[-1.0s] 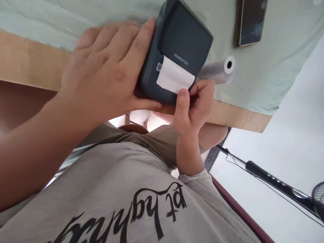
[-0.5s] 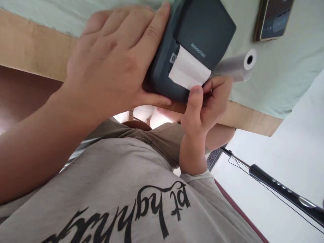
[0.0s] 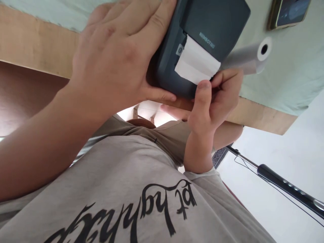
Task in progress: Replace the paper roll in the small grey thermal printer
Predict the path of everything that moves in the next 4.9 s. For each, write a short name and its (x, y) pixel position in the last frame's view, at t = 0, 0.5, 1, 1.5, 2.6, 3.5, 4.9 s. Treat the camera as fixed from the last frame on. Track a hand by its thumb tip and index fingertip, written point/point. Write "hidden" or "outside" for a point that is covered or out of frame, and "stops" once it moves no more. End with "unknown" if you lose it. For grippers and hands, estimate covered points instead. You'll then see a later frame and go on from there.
small grey thermal printer: (198, 41) (201, 39) (200, 39) (202, 37) (189, 48) (200, 40) (201, 39)
thin paper roll with wide black core: (198, 62) (198, 62) (198, 62) (198, 62) (208, 32) (283, 66) (298, 63)
thick white paper roll with narrow core: (249, 58) (249, 58) (249, 58) (249, 58) (249, 58) (249, 58) (241, 66)
left hand: (180, 78)/outside (185, 87)/outside (175, 93)/(172, 0) (180, 73)/(181, 9) (177, 80)/(183, 14) (174, 88)/(187, 13) (174, 88)/(183, 34)
right hand: (210, 77)/(208, 97) (221, 70)/(212, 93) (218, 70)/(211, 91) (234, 72)/(246, 84) (215, 51)/(205, 14) (258, 73)/(287, 60) (222, 74)/(234, 57)

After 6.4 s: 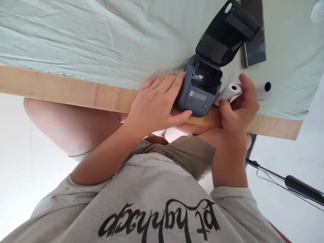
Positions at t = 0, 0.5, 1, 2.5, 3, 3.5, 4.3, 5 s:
small grey thermal printer: (201, 84) (198, 86) (198, 86) hidden (191, 94) (192, 103) (191, 102) (216, 92)
thick white paper roll with narrow core: (228, 94) (212, 73) (206, 79) (200, 96) (200, 99) (204, 100) stops
right hand: (222, 102)/(236, 78) (211, 85)/(214, 70) (208, 87)/(206, 88) (209, 108)/(193, 108) (210, 107)/(193, 109) (207, 109)/(199, 108) (209, 106)/(195, 110) (219, 102)/(208, 104)

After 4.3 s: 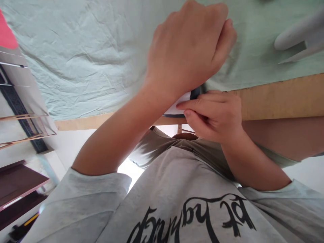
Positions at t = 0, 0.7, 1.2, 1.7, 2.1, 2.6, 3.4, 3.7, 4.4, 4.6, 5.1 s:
small grey thermal printer: (190, 97) (184, 91) (184, 91) (180, 88) (176, 86) (176, 86) (176, 86) (176, 86) (179, 82) stops
right hand: (185, 109)/(178, 113) (192, 102)/(186, 105) (193, 103)/(191, 108) (206, 107)/(203, 99) (202, 102)/(201, 102) (208, 100)/(206, 105) (190, 109)/(204, 110) (186, 109)/(206, 95) (200, 93)/(200, 63) (202, 92)/(199, 63) (196, 89)/(206, 67)

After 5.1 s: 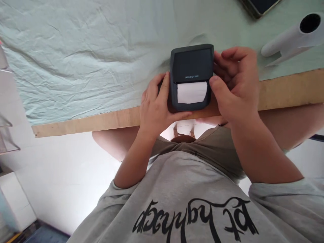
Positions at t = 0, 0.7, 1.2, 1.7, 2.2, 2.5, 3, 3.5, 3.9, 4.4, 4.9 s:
thin paper roll with wide black core: (293, 37) (293, 37) (293, 37) (293, 37) (293, 37) (293, 37) (279, 40) (284, 33) (287, 29) (193, 58) (187, 75)
thick white paper roll with narrow core: (192, 92) (192, 92) (192, 71) (265, 55) (232, 53) (234, 51) stops
left hand: (196, 114)/(170, 73) (190, 103)/(170, 71) (164, 107)/(169, 68) (168, 106)/(170, 74) (170, 104)/(169, 74) (171, 105)/(171, 74) (171, 104)/(170, 74) (175, 99)/(169, 74) (178, 100)/(170, 76) stops
right hand: (208, 81)/(218, 61) (201, 48)/(211, 46) (197, 78)/(189, 62) (234, 60)/(247, 52) (221, 69)/(237, 39) (282, 48)/outside (270, 57)/(286, 21) (270, 56)/(311, 7) (280, 38)/(302, 25) (197, 66)/(193, 57) (194, 85)/(190, 87)

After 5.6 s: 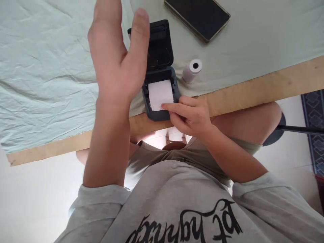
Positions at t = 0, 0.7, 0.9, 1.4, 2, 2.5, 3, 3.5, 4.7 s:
small grey thermal printer: (160, 89) (164, 96) (163, 98) (165, 97) (161, 91) (161, 93) (161, 92) (161, 91) (158, 91)
thin paper roll with wide black core: (160, 93) (164, 102) (164, 101) (163, 101) (162, 103) (162, 103) (162, 103) (162, 103) (155, 77)
left hand: (143, 11)/(155, 25) (179, 45)/(170, 70) (178, 59)/(169, 77) (177, 62)/(168, 77) (139, 97)/(137, 79) (171, 126)/(146, 89) (172, 124)/(148, 88) (154, 110)/(147, 87) (144, 119)/(144, 84)
right hand: (174, 109)/(161, 107) (175, 110)/(162, 109) (176, 109)/(162, 109) (174, 109)/(162, 109) (176, 107)/(184, 115) (174, 94)/(180, 106) (169, 83)/(190, 99) (171, 92)/(183, 99) (168, 84)/(145, 65)

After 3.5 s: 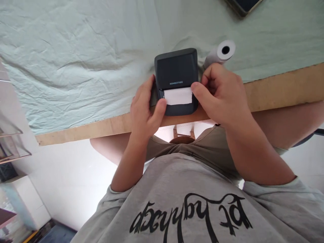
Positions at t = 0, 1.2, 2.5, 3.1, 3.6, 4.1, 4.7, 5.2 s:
small grey thermal printer: (177, 82) (175, 83) (177, 73) (177, 76) (177, 77) (177, 79) stops
thin paper roll with wide black core: (178, 96) (173, 65) (250, 20) (257, 15) stops
thick white paper roll with narrow core: (220, 54) (220, 54) (220, 54) (216, 59) (218, 64) (220, 63) (183, 57) (173, 63)
left hand: (168, 104)/(161, 77) (158, 114)/(158, 73) (166, 108)/(156, 72) (167, 108)/(157, 74) (168, 108)/(157, 74) stops
right hand: (189, 84)/(201, 92) (187, 73)/(162, 48) (239, 47)/outside (208, 73)/(208, 50) (208, 73)/(203, 60) (207, 74)/(208, 49) (187, 67)/(182, 58) (173, 72)/(180, 70)

